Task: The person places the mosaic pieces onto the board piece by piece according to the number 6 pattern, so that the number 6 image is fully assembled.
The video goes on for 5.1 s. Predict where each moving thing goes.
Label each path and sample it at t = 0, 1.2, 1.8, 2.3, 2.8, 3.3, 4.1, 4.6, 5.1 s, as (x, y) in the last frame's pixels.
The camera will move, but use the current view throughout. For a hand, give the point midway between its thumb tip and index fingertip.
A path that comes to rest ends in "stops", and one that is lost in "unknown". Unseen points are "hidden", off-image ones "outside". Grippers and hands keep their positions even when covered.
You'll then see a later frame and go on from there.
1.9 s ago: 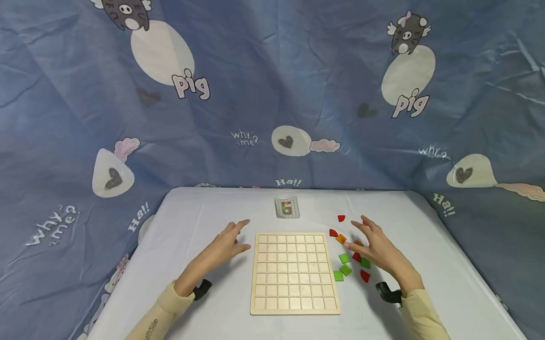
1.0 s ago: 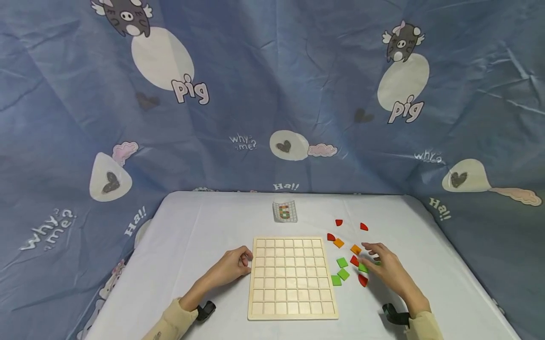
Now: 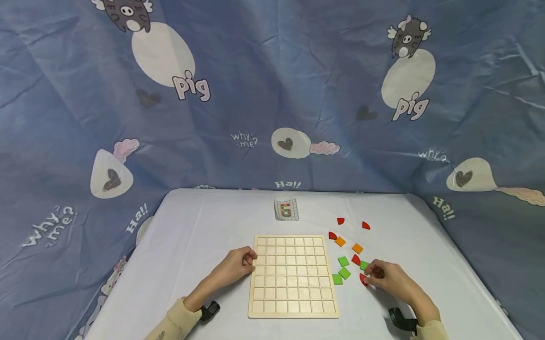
red quarter-circle tile: (364, 280) (364, 275) (360, 276) (358, 275) (357, 274) (358, 269) (336, 255) (318, 249) (305, 251)
left hand: (251, 263) (251, 263) (250, 263) (250, 262) (251, 265) (252, 272) (251, 281) stops
right hand: (359, 278) (358, 278) (354, 278) (351, 277) (353, 276) (351, 272) (330, 257) (312, 252) (300, 251)

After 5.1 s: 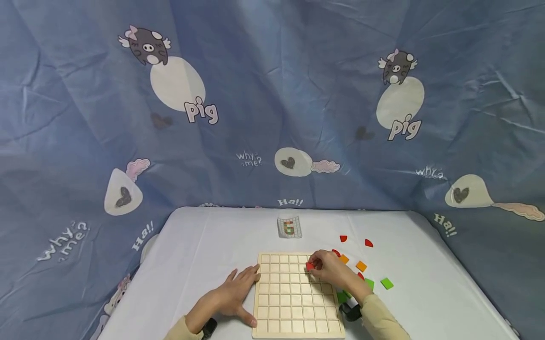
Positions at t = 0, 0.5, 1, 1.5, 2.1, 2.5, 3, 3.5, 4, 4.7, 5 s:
right hand: (303, 267) (300, 268) (300, 269) (297, 269) (296, 269) (296, 268) (297, 268) (298, 268) (319, 260) (338, 255) (337, 259)

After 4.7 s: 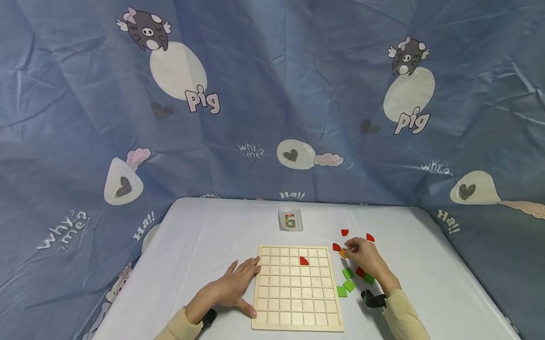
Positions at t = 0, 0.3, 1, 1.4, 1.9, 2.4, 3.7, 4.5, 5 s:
orange square tile: (343, 252) (344, 252) (344, 252) (344, 253) (343, 251) (331, 249) (296, 258) stops
right hand: (339, 250) (338, 253) (339, 255) (338, 256) (336, 254) (325, 251) (290, 260) stops

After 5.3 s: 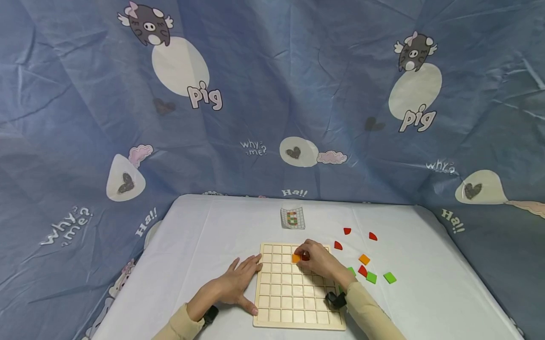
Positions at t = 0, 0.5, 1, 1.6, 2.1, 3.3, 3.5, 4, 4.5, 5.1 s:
red quarter-circle tile: (372, 236) (372, 236) (372, 236) (373, 236) (372, 236) (368, 234) (367, 234) (366, 234) (362, 239) (359, 241)
right hand: (290, 259) (295, 257) (321, 246) (364, 237) (366, 239) (365, 236) (364, 236) (363, 235) (352, 242) (353, 241)

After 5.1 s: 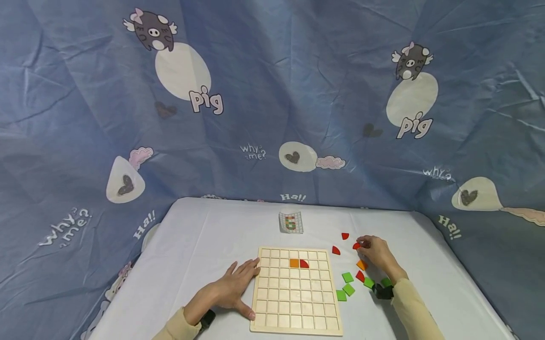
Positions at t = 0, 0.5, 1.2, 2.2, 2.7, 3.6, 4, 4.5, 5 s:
red quarter-circle tile: (357, 246) (355, 246) (349, 244) (296, 256) (287, 261) stops
right hand: (351, 246) (350, 248) (343, 246) (291, 256) (280, 262) (278, 263) (278, 264) (286, 261) (313, 261)

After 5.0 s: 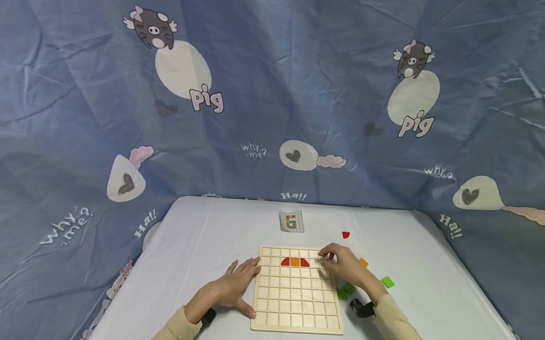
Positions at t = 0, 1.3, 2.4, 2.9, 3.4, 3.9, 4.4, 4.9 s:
green square tile: hidden (348, 276) (338, 268) (315, 264) (291, 268) (286, 270) stops
right hand: (314, 260) (342, 275) (332, 269) (310, 266) (285, 269) (281, 272) stops

